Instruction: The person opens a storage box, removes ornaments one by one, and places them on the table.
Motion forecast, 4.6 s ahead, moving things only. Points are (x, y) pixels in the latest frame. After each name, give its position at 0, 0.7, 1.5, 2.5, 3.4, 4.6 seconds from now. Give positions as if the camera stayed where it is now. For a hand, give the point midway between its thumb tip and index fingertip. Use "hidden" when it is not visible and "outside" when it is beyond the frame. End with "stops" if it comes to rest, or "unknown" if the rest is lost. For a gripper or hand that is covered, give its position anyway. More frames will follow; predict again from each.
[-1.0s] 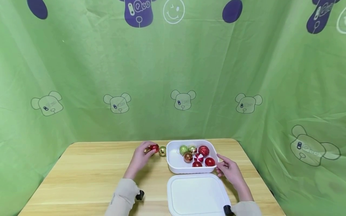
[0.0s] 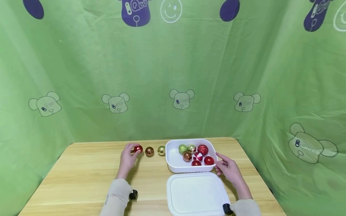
left hand: (149, 147) (148, 149) (147, 148) (145, 148) (181, 145) (196, 154)

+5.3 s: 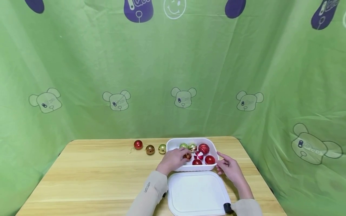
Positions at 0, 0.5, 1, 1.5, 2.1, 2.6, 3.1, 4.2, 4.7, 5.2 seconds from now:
shiny bronze ornament: (187, 156) (185, 159) (185, 157) (183, 152) (167, 146) (149, 143) (138, 145) (140, 150) (141, 148) (141, 146)
left hand: (197, 154) (197, 157) (197, 155) (195, 152) (177, 146) (160, 143) (149, 146) (151, 148) (150, 146) (158, 141)

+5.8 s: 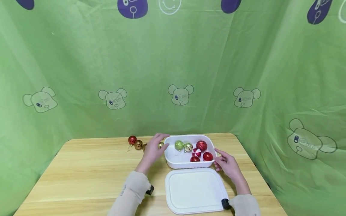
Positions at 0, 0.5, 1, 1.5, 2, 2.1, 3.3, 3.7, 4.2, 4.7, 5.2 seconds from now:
shiny red ornament: (195, 160) (195, 160) (195, 160) (195, 160) (196, 160) (195, 159) (190, 157) (189, 156) (180, 151) (168, 148) (166, 147)
shiny red ornament: (208, 157) (208, 157) (208, 157) (208, 157) (208, 157) (208, 157) (208, 157) (208, 157) (204, 157) (179, 160) (181, 160)
left hand: (177, 139) (191, 145) (197, 152) (201, 153) (202, 155) (202, 156) (202, 157) (201, 155) (192, 149) (179, 145) (178, 144)

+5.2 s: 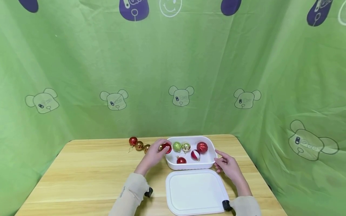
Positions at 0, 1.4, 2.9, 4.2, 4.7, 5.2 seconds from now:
shiny red ornament: (167, 148) (164, 137) (166, 131) (166, 128) (166, 129) (171, 138)
shiny red ornament: (181, 161) (173, 159) (172, 157) (173, 153) (173, 156) (177, 160)
left hand: (179, 145) (176, 135) (178, 128) (178, 127) (178, 127) (183, 136)

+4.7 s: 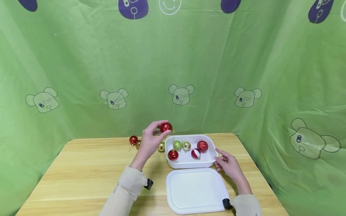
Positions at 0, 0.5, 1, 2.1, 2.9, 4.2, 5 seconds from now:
shiny red ornament: (166, 128) (171, 137) (170, 137) (156, 129) (129, 133) (121, 147) (121, 148)
shiny red ornament: (173, 155) (177, 159) (177, 160) (190, 160) stops
left hand: (178, 126) (183, 135) (182, 135) (166, 128) (139, 131) (131, 144) (131, 145)

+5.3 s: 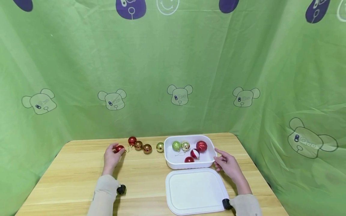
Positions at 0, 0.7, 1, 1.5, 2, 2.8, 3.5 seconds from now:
left hand: (130, 146) (130, 147) (131, 146) (131, 146) (146, 139) (183, 144) (188, 149)

